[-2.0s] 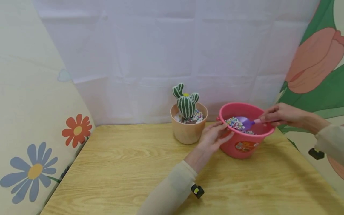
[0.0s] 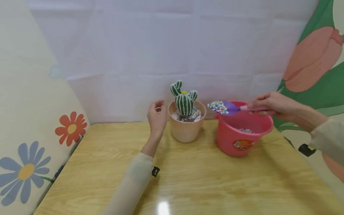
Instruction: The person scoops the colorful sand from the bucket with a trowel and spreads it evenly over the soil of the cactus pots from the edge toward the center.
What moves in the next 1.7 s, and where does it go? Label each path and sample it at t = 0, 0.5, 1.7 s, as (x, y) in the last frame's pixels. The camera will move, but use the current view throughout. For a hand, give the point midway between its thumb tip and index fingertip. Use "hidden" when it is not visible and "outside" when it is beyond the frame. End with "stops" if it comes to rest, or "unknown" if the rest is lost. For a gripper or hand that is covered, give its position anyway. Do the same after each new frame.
purple trowel with pink handle: (234, 109) (218, 108) (200, 113)
left hand: (153, 103) (156, 107) (158, 108)
right hand: (235, 106) (217, 105) (196, 112)

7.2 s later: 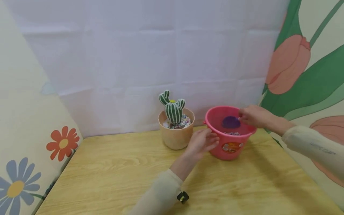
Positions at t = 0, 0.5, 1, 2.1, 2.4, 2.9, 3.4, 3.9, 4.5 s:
purple trowel with pink handle: (235, 121) (232, 126) (232, 126) (229, 129) (228, 129) (231, 130) (232, 128) (232, 125) (238, 123)
right hand: (227, 120) (225, 123) (224, 124) (221, 130) (222, 129) (227, 128) (226, 124) (228, 122) (235, 121)

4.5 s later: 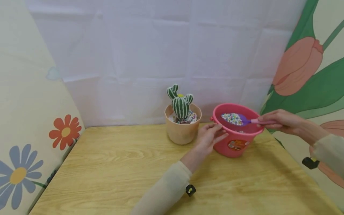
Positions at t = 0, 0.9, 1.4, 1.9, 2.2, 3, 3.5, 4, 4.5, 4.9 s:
purple trowel with pink handle: (247, 121) (251, 120) (249, 119) (246, 116) (243, 114) (229, 109) (221, 107) (213, 108) (209, 107) (207, 106)
left hand: (209, 123) (190, 121) (153, 104) (157, 108) stops
right hand: (244, 119) (250, 118) (248, 118) (244, 115) (241, 114) (227, 108) (217, 108) (210, 108) (205, 108) (203, 107)

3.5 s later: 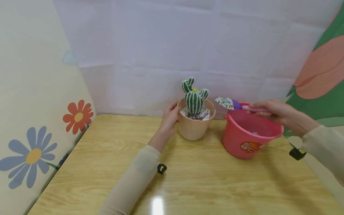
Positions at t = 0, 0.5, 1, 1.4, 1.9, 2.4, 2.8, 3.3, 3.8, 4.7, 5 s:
purple trowel with pink handle: (239, 106) (230, 106) (225, 105) (223, 104) (222, 103) (220, 102) (219, 102) (219, 101) (217, 100) (221, 96) (225, 97)
right hand: (234, 106) (226, 106) (220, 106) (218, 104) (217, 103) (214, 103) (213, 103) (213, 102) (210, 102) (215, 98) (219, 99)

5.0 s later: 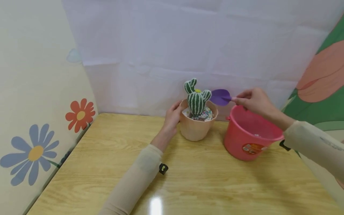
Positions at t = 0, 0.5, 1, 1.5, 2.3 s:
purple trowel with pink handle: (228, 99) (243, 104) (261, 111) (265, 121) (253, 129)
left hand: (171, 103) (168, 101) (167, 97) (180, 100) (168, 107)
right hand: (222, 100) (239, 107) (257, 114) (259, 122) (246, 127)

